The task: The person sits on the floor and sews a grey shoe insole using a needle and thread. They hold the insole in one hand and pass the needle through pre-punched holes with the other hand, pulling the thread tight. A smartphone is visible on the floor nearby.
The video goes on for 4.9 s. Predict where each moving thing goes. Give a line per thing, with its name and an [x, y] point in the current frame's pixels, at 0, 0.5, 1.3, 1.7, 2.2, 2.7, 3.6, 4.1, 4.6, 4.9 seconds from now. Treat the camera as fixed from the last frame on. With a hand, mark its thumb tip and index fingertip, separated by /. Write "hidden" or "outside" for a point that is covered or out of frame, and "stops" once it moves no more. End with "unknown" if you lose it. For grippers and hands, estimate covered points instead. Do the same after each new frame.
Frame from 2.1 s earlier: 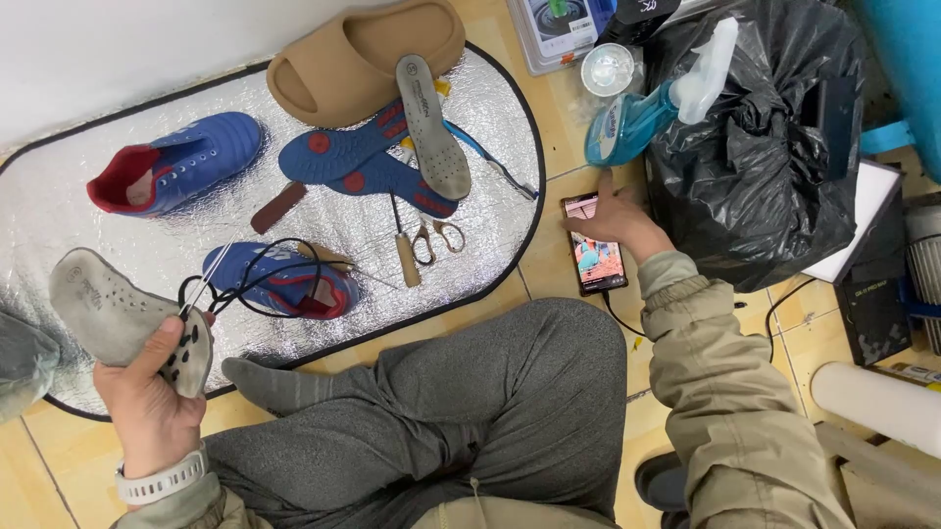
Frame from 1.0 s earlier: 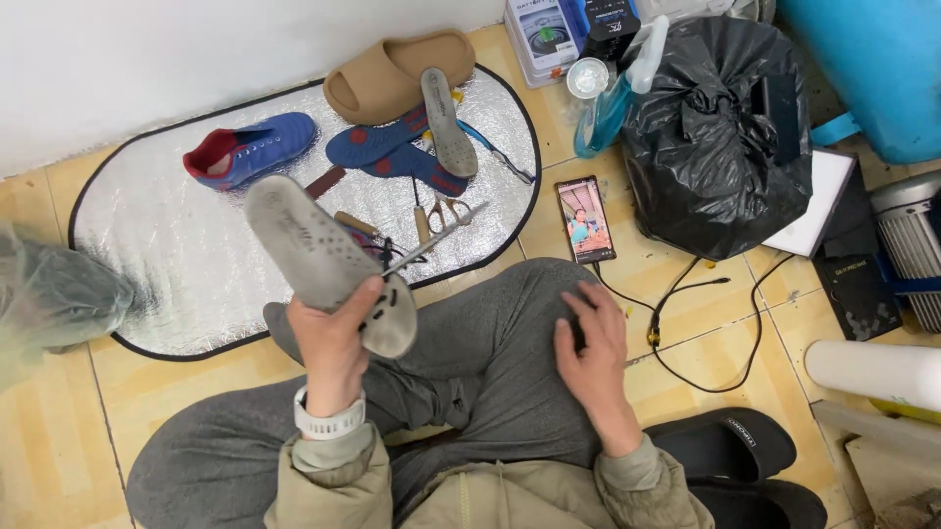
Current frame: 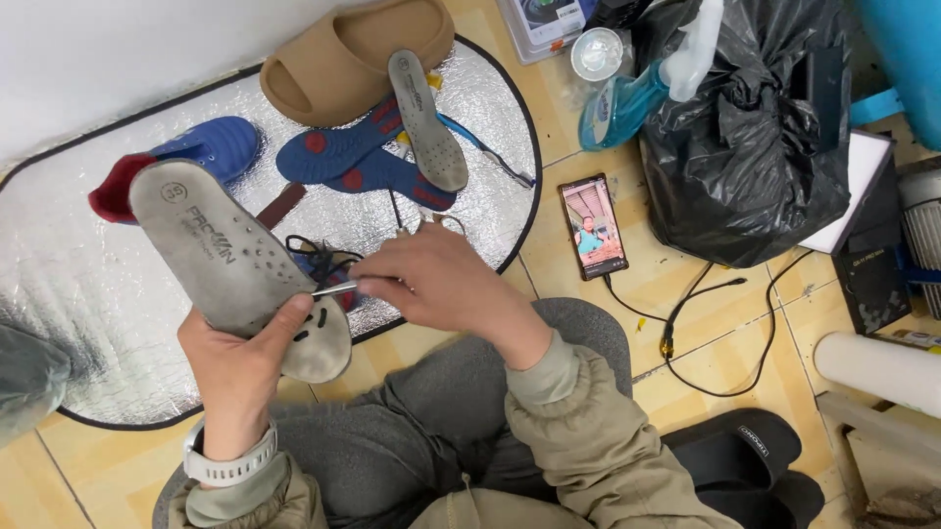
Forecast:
grey perforated insole: [235, 269] [270, 259] [294, 276] [293, 279] [293, 279] [295, 279] [301, 279] [307, 279] [311, 275] [314, 273]
thin metal needle tool: [341, 288] [331, 275] [349, 287] [357, 293] [361, 294] [363, 293] [371, 294] [358, 294] [368, 292] [371, 289]
black lace thread: [316, 259] [335, 241] [348, 266] [344, 272] [346, 273] [346, 273] [351, 275] [363, 273] [372, 265] [372, 266]
left hand: [306, 302]/[271, 281] [331, 295]/[306, 272] [338, 296]/[325, 271] [333, 297]/[319, 277] [335, 297]/[321, 280] [335, 297]/[322, 279] [336, 299]/[322, 279] [349, 306]/[329, 284] [361, 304]/[338, 284] [355, 302]/[335, 278]
right hand: [361, 280]/[347, 275] [342, 281]/[346, 276] [367, 281]/[353, 281] [382, 288]/[358, 287] [384, 288]/[360, 285] [388, 288]/[365, 287] [389, 292]/[372, 286] [378, 286]/[362, 283] [382, 284]/[368, 283] [387, 289]/[369, 281]

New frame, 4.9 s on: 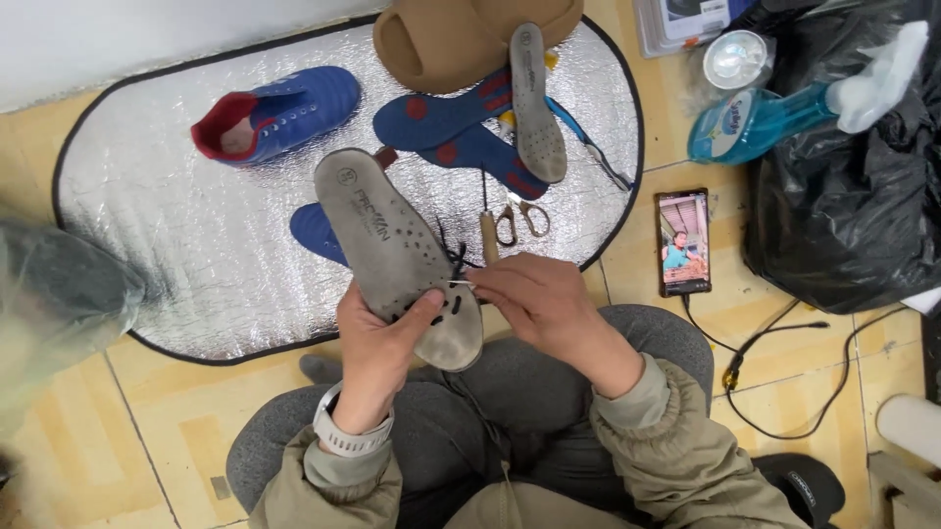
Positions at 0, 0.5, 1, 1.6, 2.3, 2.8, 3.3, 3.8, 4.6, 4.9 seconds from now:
thin metal needle tool: [465, 284] [454, 295] [447, 299] [450, 303] [455, 296] stops
black lace thread: [457, 257] [453, 275] [446, 275] [451, 274] [448, 261] stops
left hand: [437, 293]/[414, 264] [445, 302]/[423, 264] [434, 313]/[411, 262] [438, 301]/[416, 274] [431, 303]/[407, 275] [432, 299]/[402, 270] [429, 296]/[399, 270] [430, 299]/[402, 273] stops
right hand: [480, 285]/[465, 275] [473, 293]/[456, 288] [472, 309]/[452, 290] [467, 293]/[452, 295] [472, 291]/[465, 288] [475, 281]/[463, 280] [471, 287]/[459, 283] [467, 289]/[455, 284] [470, 293]/[455, 288] [473, 283]/[458, 283]

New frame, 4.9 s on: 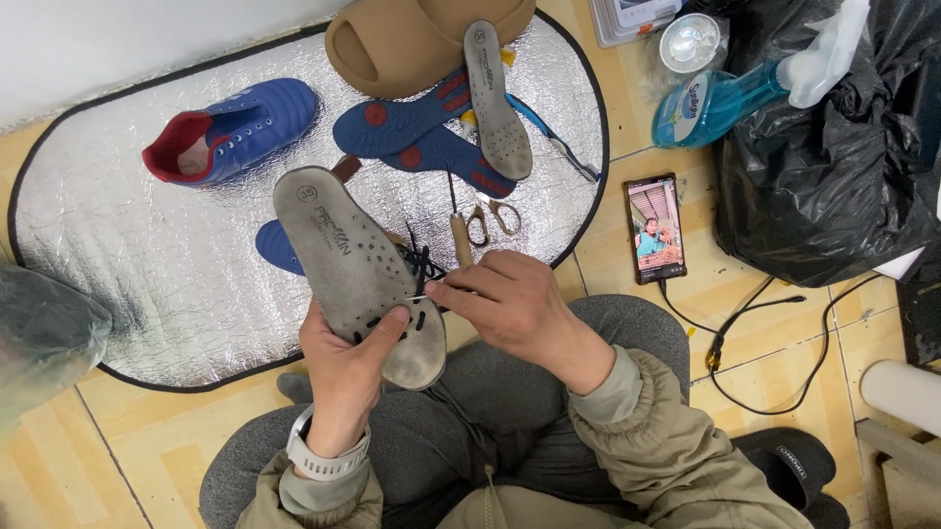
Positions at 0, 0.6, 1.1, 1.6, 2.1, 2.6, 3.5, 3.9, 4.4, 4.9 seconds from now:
left hand: [410, 308]/[380, 287] [399, 310]/[373, 274] [402, 315]/[378, 268] [397, 314]/[373, 266] [401, 314]/[374, 267] [391, 317]/[375, 268] [386, 315]/[370, 269] stops
right hand: [443, 288]/[428, 289] [446, 295]/[424, 295] [445, 301]/[429, 297] [442, 305]/[426, 300] [442, 307]/[430, 303] [439, 301]/[426, 300] [445, 293]/[423, 291] [448, 292]/[436, 297] [454, 304]/[434, 310] [442, 300]/[426, 296]

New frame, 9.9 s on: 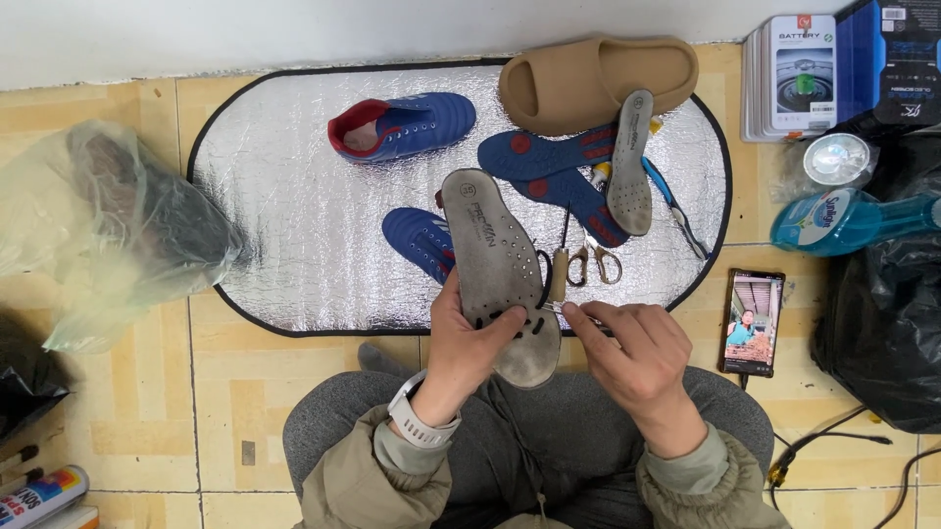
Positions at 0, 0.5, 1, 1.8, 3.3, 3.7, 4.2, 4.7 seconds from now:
grey perforated insole: [498, 275] [497, 278] [498, 279] [500, 276] [451, 275] [472, 274] [482, 270] [483, 270]
thin metal needle tool: [563, 309] [561, 314] [557, 317] [575, 314] [685, 229] [581, 301] [563, 308] [548, 311]
black lace thread: [547, 273] [552, 277] [551, 280] [557, 281] [525, 270] [518, 263] [531, 264] [535, 265]
left hand: [526, 308]/[510, 267] [524, 310]/[506, 270] [526, 314]/[505, 268] [527, 311]/[505, 265] [468, 293]/[464, 260] [498, 305]/[481, 272] [514, 308]/[502, 282] [515, 307]/[504, 283]
right hand: [581, 307]/[565, 307] [579, 316]/[562, 313] [580, 319]/[557, 314] [575, 318]/[567, 305] [664, 258]/[682, 213] [602, 306]/[576, 285] [570, 318]/[562, 300] [560, 315]/[550, 302]

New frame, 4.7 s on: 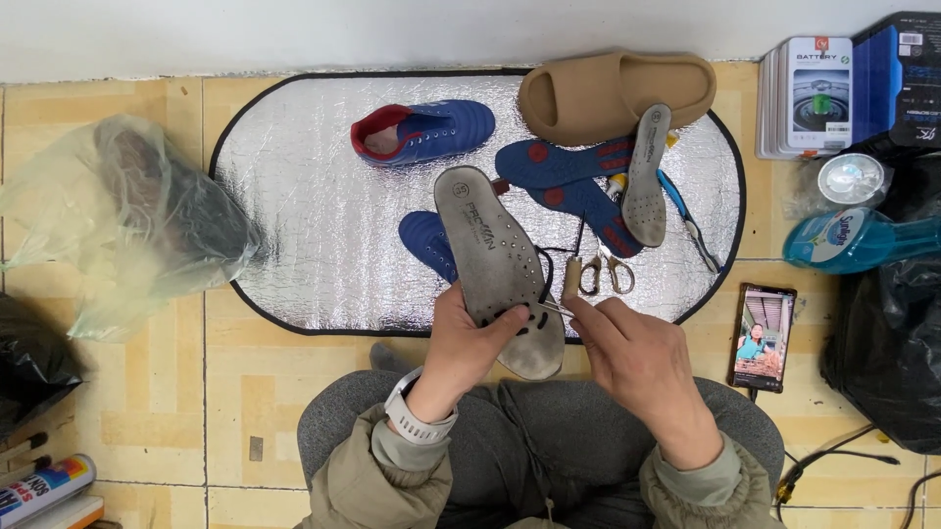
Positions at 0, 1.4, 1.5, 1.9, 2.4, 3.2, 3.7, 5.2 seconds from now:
grey perforated insole: [497, 269] [498, 270] [498, 270] [494, 270] [491, 273] [487, 270] [490, 269] [470, 261]
black lace thread: [548, 266] [549, 267] [548, 269] [559, 289] [552, 272] [547, 267] [551, 265] [557, 256]
left hand: [527, 306]/[517, 283] [528, 305]/[513, 278] [531, 304]/[513, 277] [524, 302]/[510, 276] [524, 301]/[508, 272] [522, 298]/[502, 271] [523, 301]/[505, 274] [498, 300]/[475, 269]
right hand: [572, 315]/[563, 301] [571, 324]/[559, 318] [573, 325]/[558, 320] [582, 314]/[558, 305] [581, 312]/[572, 299] [582, 311]/[561, 304] [565, 320]/[557, 302] [583, 312]/[572, 291]

